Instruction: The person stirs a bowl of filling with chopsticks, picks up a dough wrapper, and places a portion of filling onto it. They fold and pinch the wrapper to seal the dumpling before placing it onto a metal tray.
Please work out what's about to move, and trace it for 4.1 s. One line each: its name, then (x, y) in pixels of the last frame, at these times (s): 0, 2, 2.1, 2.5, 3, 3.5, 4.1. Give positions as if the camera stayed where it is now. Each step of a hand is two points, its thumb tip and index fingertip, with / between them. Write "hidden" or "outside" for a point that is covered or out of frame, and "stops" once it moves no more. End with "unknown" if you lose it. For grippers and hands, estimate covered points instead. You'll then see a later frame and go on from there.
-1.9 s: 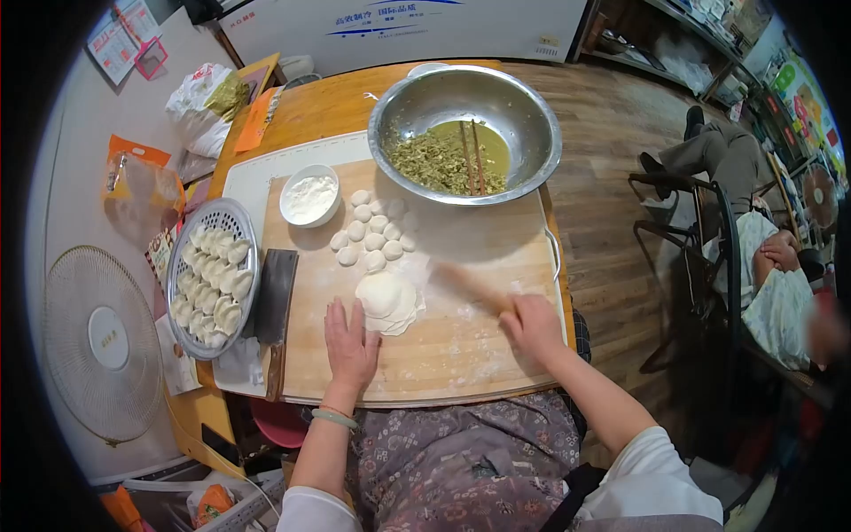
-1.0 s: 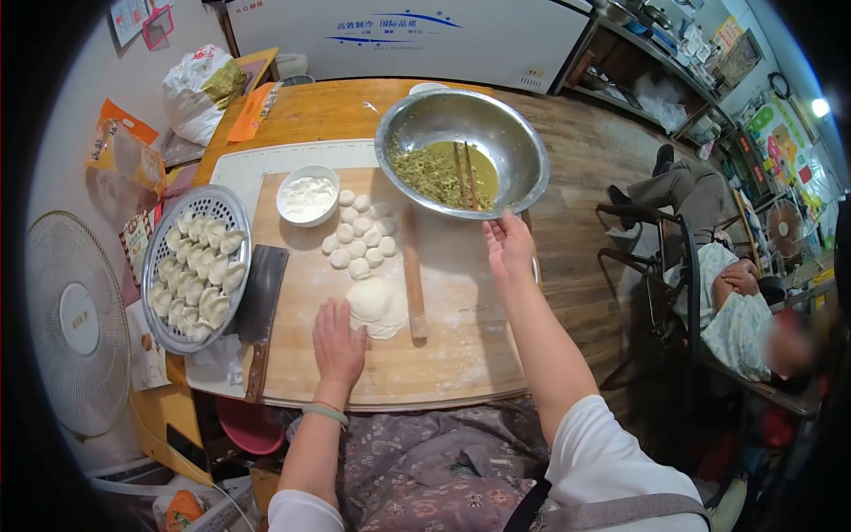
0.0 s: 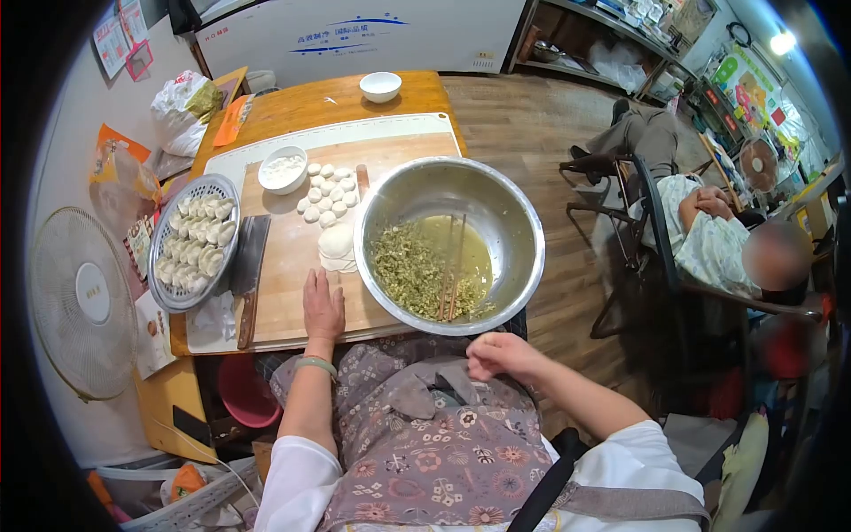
pair of wooden chopsticks: (452, 269) (467, 280) (469, 299) (467, 239) (471, 228) (484, 248) (500, 266)
round dough wrapper: (338, 242) (338, 242) (338, 242) (338, 242) (338, 242) (334, 245) (337, 301)
right hand: (473, 347)/(469, 356) (469, 300)/(459, 288) (465, 311)/(454, 297) (464, 250)/(450, 243) (463, 240)/(455, 231) (473, 262)/(463, 252) (492, 280)/(478, 273)

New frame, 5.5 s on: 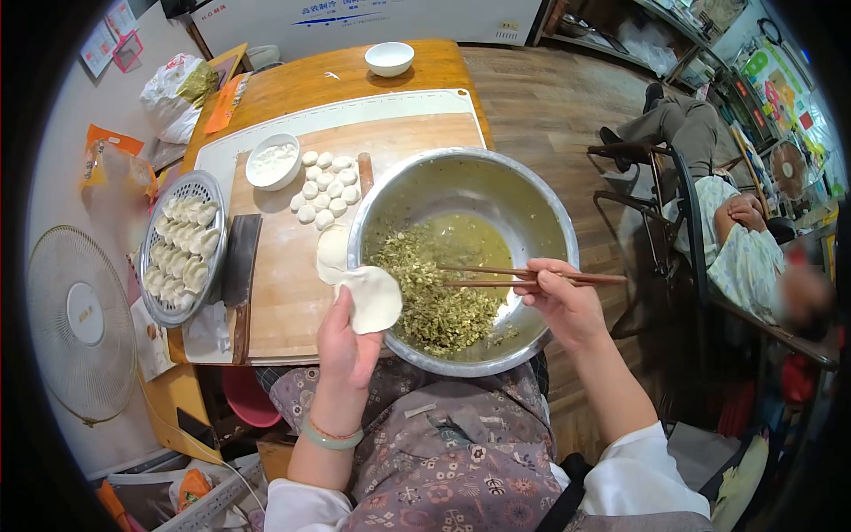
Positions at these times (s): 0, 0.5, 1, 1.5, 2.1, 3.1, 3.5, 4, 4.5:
pair of wooden chopsticks: (532, 278) (517, 306) (506, 310) (449, 340) (476, 359) stops
round dough wrapper: (370, 298) (396, 293) (388, 295) (415, 297) (448, 300) (459, 295) (454, 293) (454, 299) (452, 305)
left hand: (341, 288)/(361, 269) (369, 283)/(392, 263) (366, 286)/(382, 266) unknown
right hand: (541, 275)/(526, 263) (530, 314)/(518, 302) (525, 312)/(513, 301) (460, 342)/(443, 331) (506, 269)/(451, 260) (511, 269)/(459, 262) (510, 265)/(456, 260) (507, 268)/(453, 263) (498, 270)/(445, 270)

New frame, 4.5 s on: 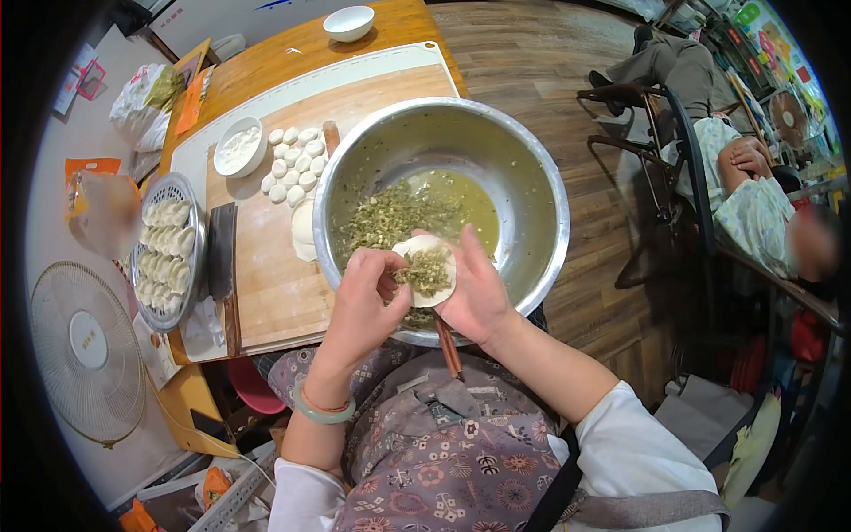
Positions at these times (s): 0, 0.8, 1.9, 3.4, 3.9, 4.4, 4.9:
round dough wrapper: (424, 270) (424, 267) (420, 286) (425, 269) (428, 271) (420, 279) (426, 265)
left hand: (404, 287)/(402, 265) (415, 311)/(427, 299) (417, 312)/(409, 280) (414, 282)/(410, 254) (413, 288)/(423, 266) (411, 289)/(405, 270) (430, 295)/(385, 223)
right hand: (471, 226)/(414, 232) (477, 220)/(413, 227) (409, 312)/(402, 252) (421, 288)/(434, 218) (422, 293)/(422, 236) (419, 298)/(412, 247) (425, 280)/(419, 237)

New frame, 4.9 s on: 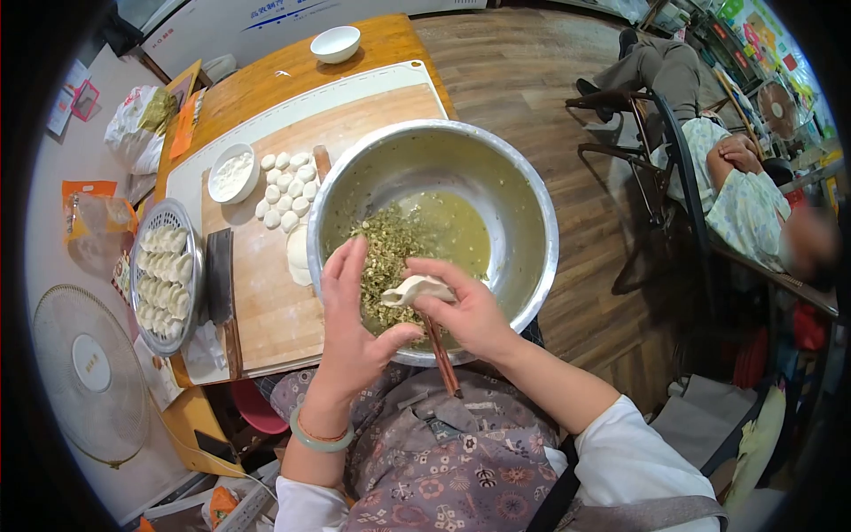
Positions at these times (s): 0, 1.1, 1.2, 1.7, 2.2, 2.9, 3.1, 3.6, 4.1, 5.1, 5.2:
round dough wrapper: (418, 290) (402, 319) (409, 325) (407, 326) (404, 336) (392, 350) (390, 346) (377, 306) (353, 324) (232, 171) (199, 189)
left hand: (421, 320)/(375, 253) (368, 306)/(406, 297) (373, 313)/(408, 300) (380, 303)/(419, 312) (377, 319)/(422, 344) (373, 323)/(402, 317) (368, 312)/(402, 307) (407, 356)/(361, 267) (340, 346)/(341, 330) (225, 174)/(226, 174) (192, 193)/(195, 188)
right hand: (417, 305)/(409, 263) (394, 349)/(393, 268) (395, 360)/(382, 275) (405, 331)/(386, 273) (409, 316)/(383, 298) (379, 323)/(366, 307) (380, 316)/(368, 301) (376, 333)/(363, 273) (367, 348)/(348, 296) (449, 296)/(439, 255) (438, 293)/(428, 252)

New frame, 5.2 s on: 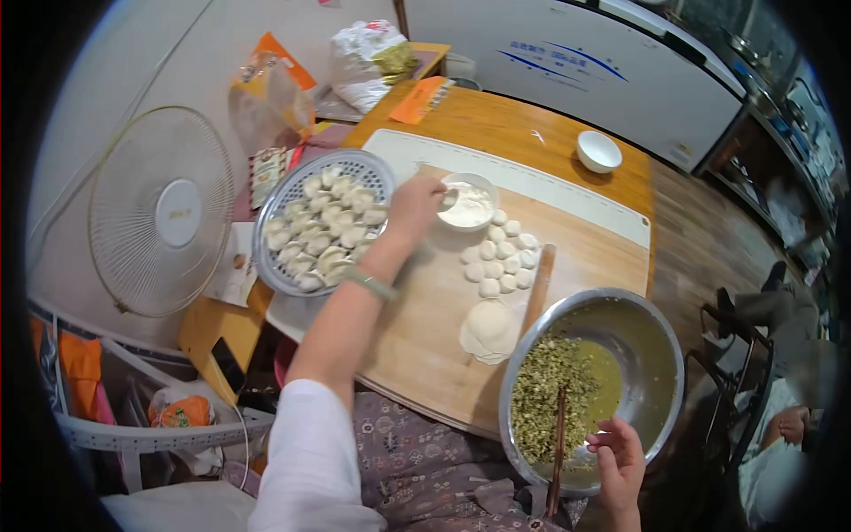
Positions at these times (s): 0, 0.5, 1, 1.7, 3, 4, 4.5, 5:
pair of wooden chopsticks: (558, 450) (558, 450) (558, 450) (560, 457) (604, 427) (573, 463) (596, 443) (625, 439)
round dough wrapper: (441, 197) (268, 276) (286, 282) stops
round dough wrapper: (488, 323) (488, 323) (488, 323) (488, 323) (471, 388) (540, 393) (504, 388) (505, 393)
left hand: (434, 194)/(435, 190) (261, 267)/(262, 264) (281, 275)/(281, 274) (499, 334)/(496, 322) (454, 376)/(471, 361) (519, 372)/(544, 363) (477, 368)/(510, 356) (483, 373)/(512, 359)
right hand: (599, 450)/(612, 418) (543, 473)/(544, 446) (524, 483)/(525, 459) (565, 466)/(555, 454) (590, 426)/(585, 416) (577, 490)/(573, 483) (594, 440)/(587, 429) (629, 436)/(620, 425)

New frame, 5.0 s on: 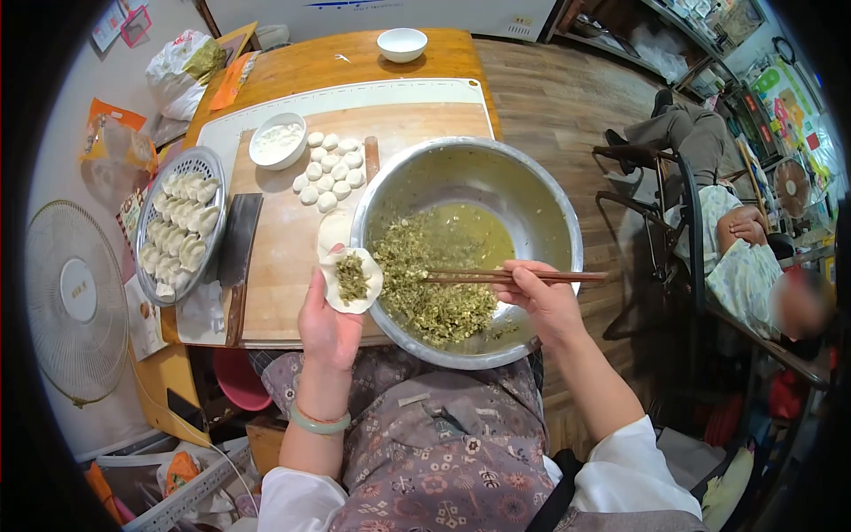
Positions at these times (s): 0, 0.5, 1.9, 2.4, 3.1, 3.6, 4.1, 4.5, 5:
pair of wooden chopsticks: (516, 277) (503, 283) (489, 303) (510, 281) (476, 304) (476, 295) (501, 286) (495, 294) (479, 299)
round dough wrapper: (351, 279) (393, 278) (364, 275) (353, 275) (378, 278) (367, 278) (355, 277) (379, 280) (364, 275)
left hand: (317, 269)/(343, 244) (360, 264)/(388, 243) (327, 265)/(354, 241) (317, 266)/(344, 241) (341, 267)/(370, 246) unknown
right hand: (517, 271)/(504, 265) (513, 288)/(499, 273) (486, 306)/(476, 293) (516, 277)/(505, 266) (483, 314)/(472, 303) (469, 295)/(459, 283) (510, 285)/(500, 272) (503, 300)/(491, 287) (488, 320)/(479, 305)

